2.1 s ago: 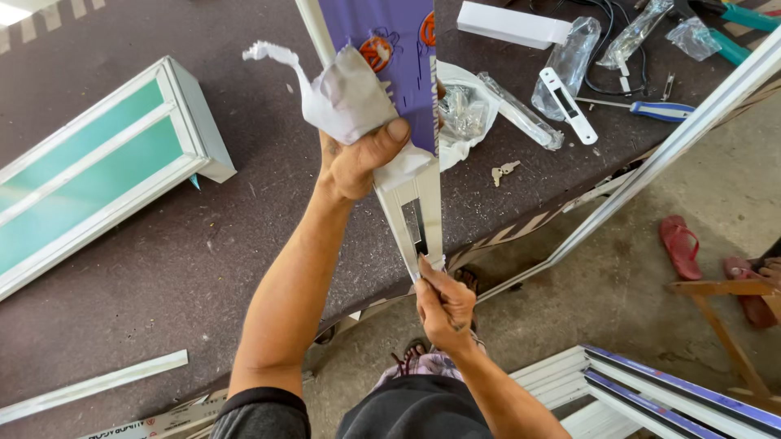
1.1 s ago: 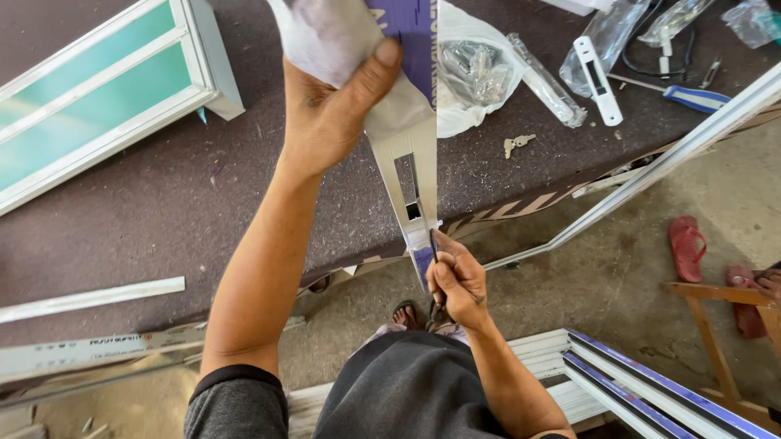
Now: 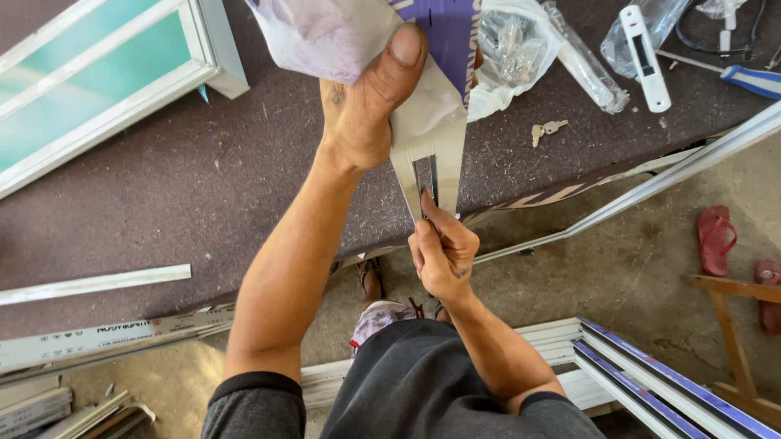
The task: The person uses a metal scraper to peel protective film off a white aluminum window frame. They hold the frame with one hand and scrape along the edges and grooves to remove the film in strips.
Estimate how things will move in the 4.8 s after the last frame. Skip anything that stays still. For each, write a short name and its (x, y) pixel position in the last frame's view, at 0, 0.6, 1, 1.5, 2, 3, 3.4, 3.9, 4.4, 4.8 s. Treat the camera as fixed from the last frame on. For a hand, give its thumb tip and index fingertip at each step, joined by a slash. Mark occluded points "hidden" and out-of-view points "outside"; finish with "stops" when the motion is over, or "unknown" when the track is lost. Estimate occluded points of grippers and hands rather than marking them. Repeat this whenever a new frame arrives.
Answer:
white aluminum window frame with purple film: (427, 140) (425, 136) (421, 130) (422, 132) (423, 130) (426, 130) (425, 129) (426, 128) (430, 125) (436, 124)
flat metal file scraper: (422, 205) (412, 195) (417, 203) (413, 193) (422, 212) (435, 207) (434, 203) (430, 186) (436, 195) (432, 178)
left hand: (409, 49)/(441, 33) (397, 45)/(435, 22) (393, 43)/(434, 27) (398, 41)/(432, 17) (400, 41)/(432, 11) (414, 33)/(447, 18) (413, 35)/(448, 18) (409, 38)/(423, 10) (428, 26)/(433, 29) (436, 28)/(443, 12)
right hand: (428, 237)/(431, 208) (423, 237)/(429, 206) (420, 228)/(419, 198) (419, 225)/(421, 195) (422, 229)/(423, 197) (438, 218)/(434, 186) (445, 225)/(438, 196) (447, 229)/(439, 199) (439, 223)/(439, 193) (441, 214)/(439, 182)

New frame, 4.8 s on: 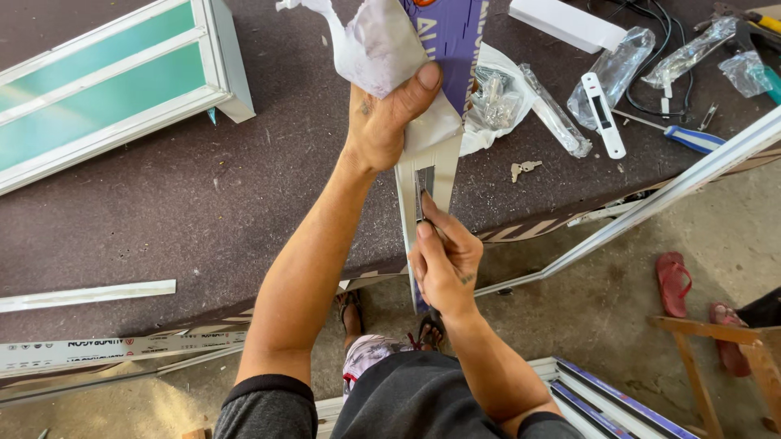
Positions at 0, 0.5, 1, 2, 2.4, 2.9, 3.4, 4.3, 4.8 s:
white aluminum window frame with purple film: (427, 154) (430, 155) (424, 157) (410, 164) (404, 165) (399, 166) (403, 167) (424, 167) (409, 171)
flat metal file scraper: (420, 204) (422, 199) (410, 259) (403, 231) (392, 214) (403, 239) (403, 239) (419, 261) (412, 253)
left hand: (432, 76)/(436, 66) (438, 79)/(443, 69) (420, 87)/(436, 68) (373, 93)/(398, 64) (369, 103)/(387, 76) (362, 102)/(377, 82) (375, 101)/(380, 82) (418, 95)/(424, 90) (376, 103)/(378, 97)
right hand: (427, 237)/(426, 208) (421, 232)/(426, 199) (409, 279)/(407, 252) (404, 260)/(409, 233) (400, 253)/(406, 224) (398, 253)/(398, 225) (409, 268)/(408, 243) (416, 271)/(416, 249) (414, 274)/(412, 253)

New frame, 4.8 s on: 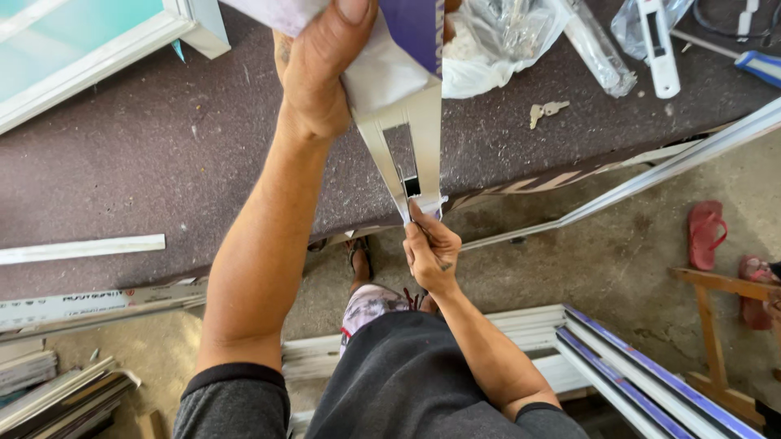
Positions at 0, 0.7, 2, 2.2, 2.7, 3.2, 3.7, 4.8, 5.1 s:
white aluminum window frame with purple film: (397, 111) (402, 110) (410, 107) (408, 106) (415, 104) stops
flat metal file scraper: (408, 205) (411, 211) (418, 214) (416, 192) (421, 206) (422, 206) (423, 184) (427, 212) (425, 212)
left hand: (350, 17)/(355, 10) (372, 17)/outside (397, 1)/outside (386, 11)/outside (403, 3)/outside outside outside outside (409, 1)/outside
right hand: (410, 228)/(408, 205) (410, 227)/(410, 202) (417, 223)/(417, 198) (419, 219)/(417, 194) stops

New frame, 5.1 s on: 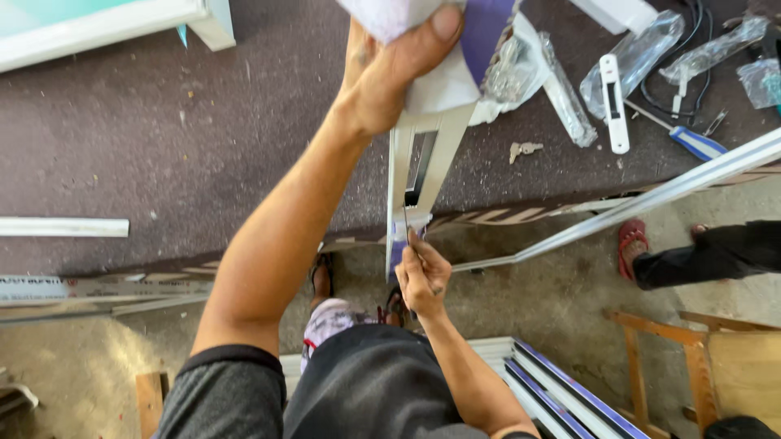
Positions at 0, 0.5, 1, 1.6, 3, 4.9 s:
flat metal file scraper: (406, 227) (402, 197) (403, 221) (404, 220) (422, 183) (414, 230)
left hand: (448, 34)/(457, 14) (438, 37)/(450, 19) (431, 36)/(446, 11) (433, 30)/outside (469, 31)/outside unknown
right hand: (404, 233)/(405, 211) (404, 228)/(406, 203) (400, 232)/(399, 210) (401, 222)/(402, 196) (418, 217)/(418, 194) (411, 246)/(408, 239)

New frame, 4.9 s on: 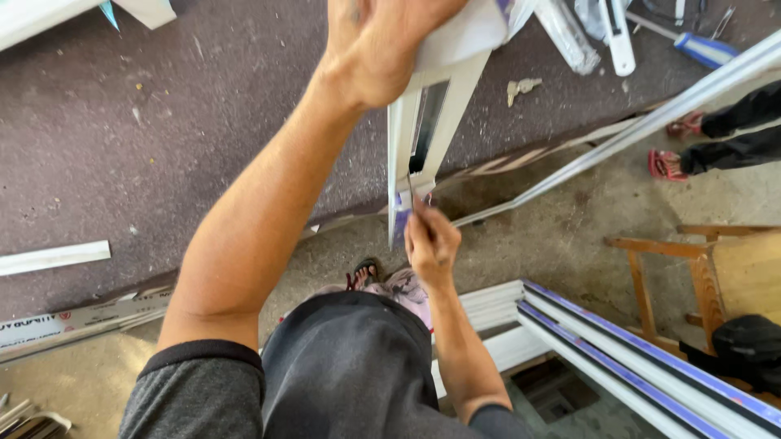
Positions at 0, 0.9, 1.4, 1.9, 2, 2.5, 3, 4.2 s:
white aluminum window frame with purple film: hidden (443, 69) (445, 58) (457, 56) (456, 56) (434, 61) (418, 49) (394, 57)
flat metal file scraper: (411, 195) (412, 184) (468, 243) (546, 243) (628, 232) (556, 163) (498, 166) (611, 253)
right hand: (411, 212)/(407, 205) (417, 210)/(414, 190) (480, 269)/(469, 245) (537, 250)/(557, 220) (589, 235)/(604, 213) (540, 169)/(525, 163) (488, 173)/(493, 165) (593, 300)/(578, 280)

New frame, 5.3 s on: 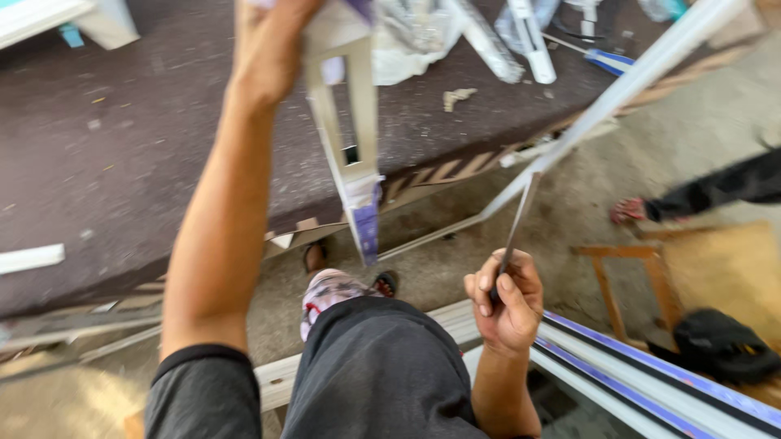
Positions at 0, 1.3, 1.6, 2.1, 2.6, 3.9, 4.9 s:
white aluminum window frame with purple film: (336, 51) (329, 64) (330, 67) (330, 69) (334, 67) (344, 70) (356, 60)
flat metal file scraper: (515, 232) (345, 206) (348, 214) (341, 191) (344, 192) (367, 192) (363, 199)
left hand: outside (287, 9)/(343, 4) (285, 7)/(341, 14) (297, 12)/(347, 11) (302, 19)/(352, 3) (319, 20)/(334, 36) (351, 9)/(366, 12)
right hand: (507, 280)/(501, 252) (348, 228)/(347, 204) (348, 233)/(345, 211) (352, 235)/(351, 212) (353, 226)/(348, 222) (383, 235)/(378, 215) (370, 219)/(362, 202)

